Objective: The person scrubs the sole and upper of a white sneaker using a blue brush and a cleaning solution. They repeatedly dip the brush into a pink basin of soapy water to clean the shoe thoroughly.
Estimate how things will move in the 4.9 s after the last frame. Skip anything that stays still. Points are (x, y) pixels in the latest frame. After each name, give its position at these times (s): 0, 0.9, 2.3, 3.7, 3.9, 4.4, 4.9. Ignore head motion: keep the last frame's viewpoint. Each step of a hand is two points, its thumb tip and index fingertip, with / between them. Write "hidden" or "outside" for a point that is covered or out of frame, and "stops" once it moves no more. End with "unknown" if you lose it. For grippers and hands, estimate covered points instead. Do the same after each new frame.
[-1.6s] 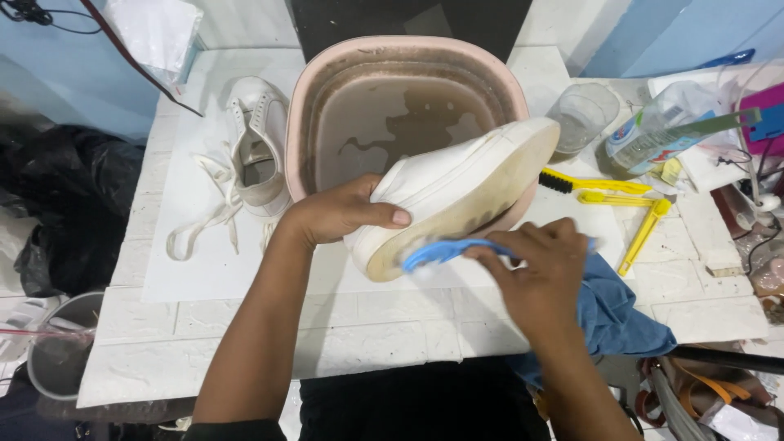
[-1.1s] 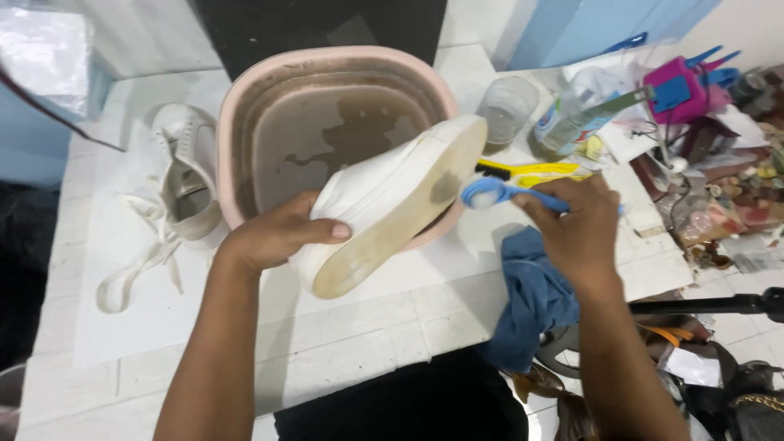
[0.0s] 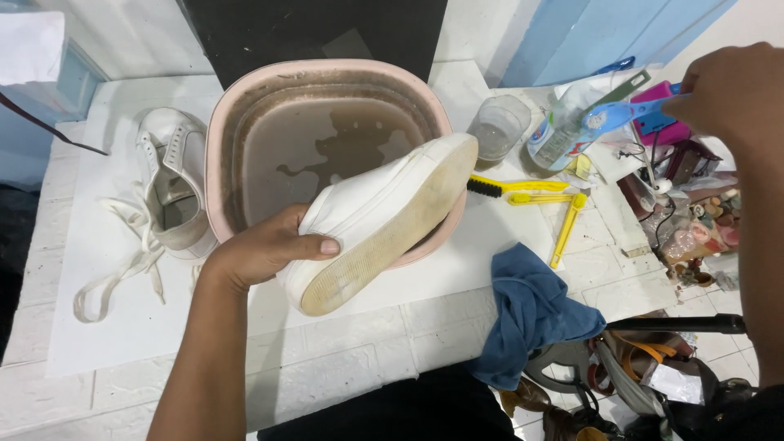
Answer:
blue scrub brush: (662, 105) (632, 84) (621, 93) (670, 122) (666, 121) (625, 134) (472, 213)
right hand: (676, 108)/(692, 106) (624, 107)/(617, 118) (610, 120)/(617, 128) (680, 117)/(693, 135) (683, 113)/(683, 140) (630, 136)/(633, 141) (463, 211)/(477, 210)

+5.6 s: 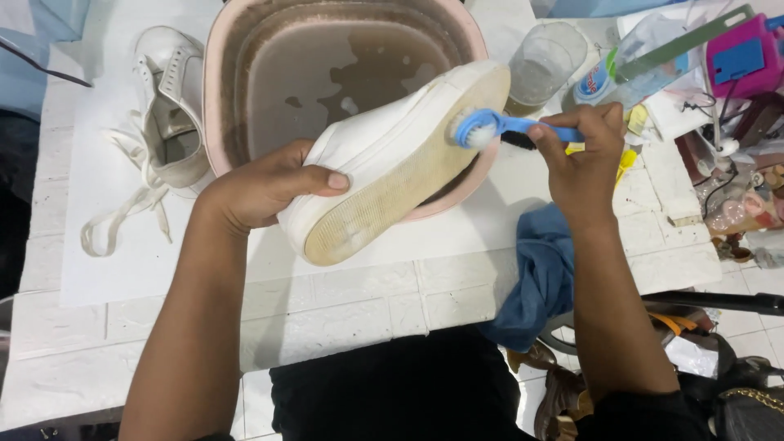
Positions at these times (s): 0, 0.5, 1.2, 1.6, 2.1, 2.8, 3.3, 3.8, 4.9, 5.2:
blue scrub brush: (541, 130) (512, 154) (533, 141) (521, 145) (522, 151) (558, 113) (538, 132) (530, 130) (523, 127) (543, 112)
right hand: (529, 124)/(545, 125) (499, 154)/(515, 144) (522, 139)/(540, 132) (509, 150)/(521, 138) (515, 160)/(524, 147) (547, 111)/(559, 108) (527, 127)/(538, 126) (520, 128)/(531, 126) (516, 123)/(526, 124) (538, 111)/(549, 114)

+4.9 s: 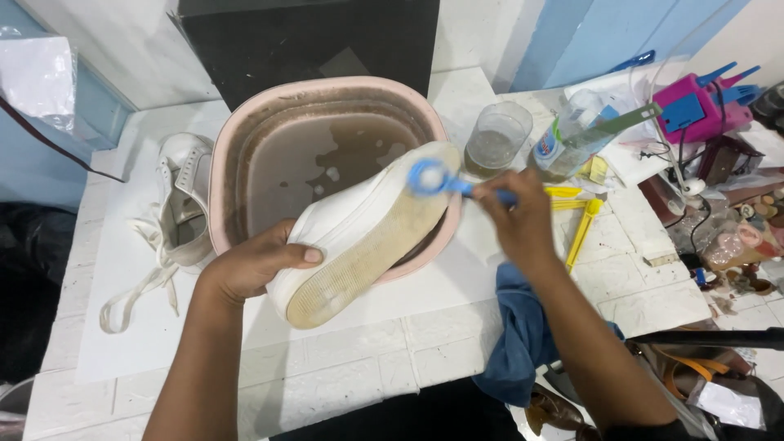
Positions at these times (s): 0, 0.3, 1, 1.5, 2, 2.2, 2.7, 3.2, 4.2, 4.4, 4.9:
blue scrub brush: (480, 191) (497, 177) (455, 225) (454, 221) (373, 290) (394, 270) (376, 289) (372, 296) (410, 253) (406, 265) (406, 232)
right hand: (473, 189)/(483, 189) (492, 177)/(504, 178) (444, 225)/(459, 221) (444, 216)/(454, 216) (368, 291)/(382, 284) (385, 271)/(402, 269) (361, 295)/(380, 281) (358, 300)/(377, 291) (401, 264)/(424, 250) (391, 273)/(411, 261) (398, 239)/(424, 221)

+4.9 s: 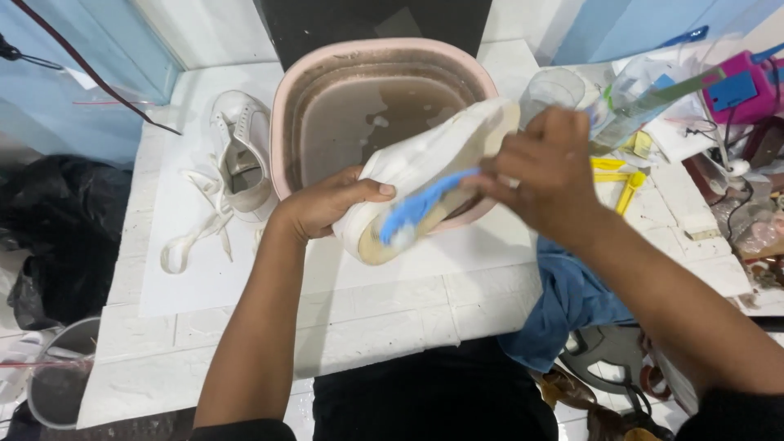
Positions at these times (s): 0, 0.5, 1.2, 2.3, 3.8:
white sneaker: (424, 179) (423, 179) (429, 176) (429, 180) (353, 118)
blue scrub brush: (475, 175) (460, 198) (470, 200) (532, 148) (483, 158)
left hand: (395, 189)/(412, 190) (392, 192)/(409, 189) (394, 189)/(412, 190) (398, 188)/(415, 187) (323, 117)/(341, 122)
right hand: (469, 181)/(492, 167) (433, 234)/(469, 202) (445, 225)/(478, 202) (524, 151)/(543, 142) (477, 166)/(477, 161)

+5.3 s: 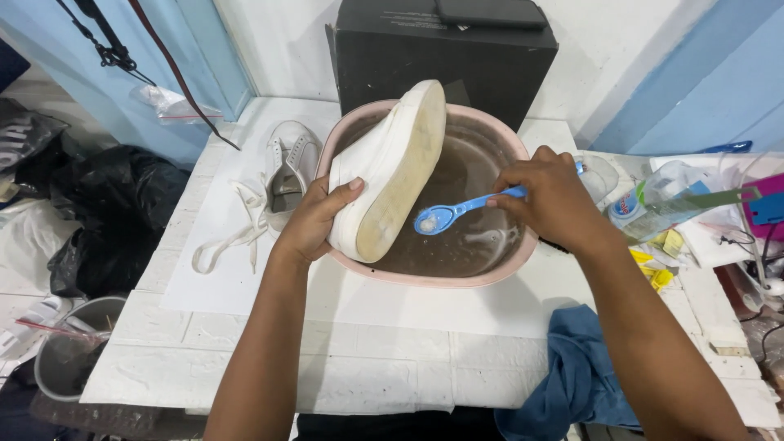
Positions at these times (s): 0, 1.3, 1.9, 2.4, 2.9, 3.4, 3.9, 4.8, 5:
white sneaker: (387, 172) (393, 174) (401, 183) (403, 191) (407, 193) (402, 191) stops
blue scrub brush: (496, 197) (495, 156) (503, 181) (513, 186) (524, 144) (513, 210) (531, 146) (541, 153) (538, 159)
left hand: (366, 174)/(380, 174) (367, 178)/(382, 178) (371, 187)/(385, 187) (372, 193)/(386, 193) (372, 192)/(388, 192) (370, 190)/(384, 190) stops
right hand: (492, 206)/(496, 200) (491, 159)/(498, 153) (501, 181)/(503, 177) (507, 192)/(510, 188) (519, 146)/(525, 141) (509, 215)/(508, 213) (529, 148)/(532, 142) (531, 155)/(535, 151) (536, 162)/(537, 160)

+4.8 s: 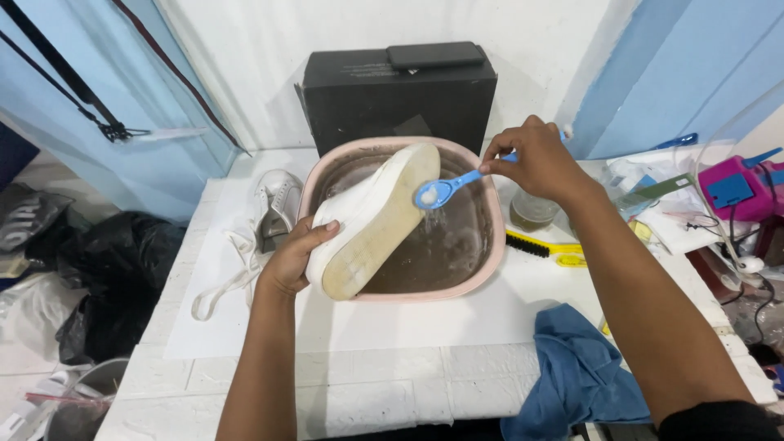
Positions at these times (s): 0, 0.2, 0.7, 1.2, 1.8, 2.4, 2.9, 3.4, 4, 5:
blue scrub brush: (490, 168) (490, 174) (492, 207) (480, 154) (498, 195) (485, 147) (499, 178) (483, 146) (490, 181) (489, 188)
right hand: (482, 170)/(485, 167) (489, 177)/(489, 174) (483, 210)/(482, 209) (476, 151)/(476, 154) (493, 192)/(498, 192) (485, 141)/(486, 144) (492, 180)/(496, 177) (482, 148)/(488, 145) (489, 184)/(490, 179) (488, 194)/(487, 186)

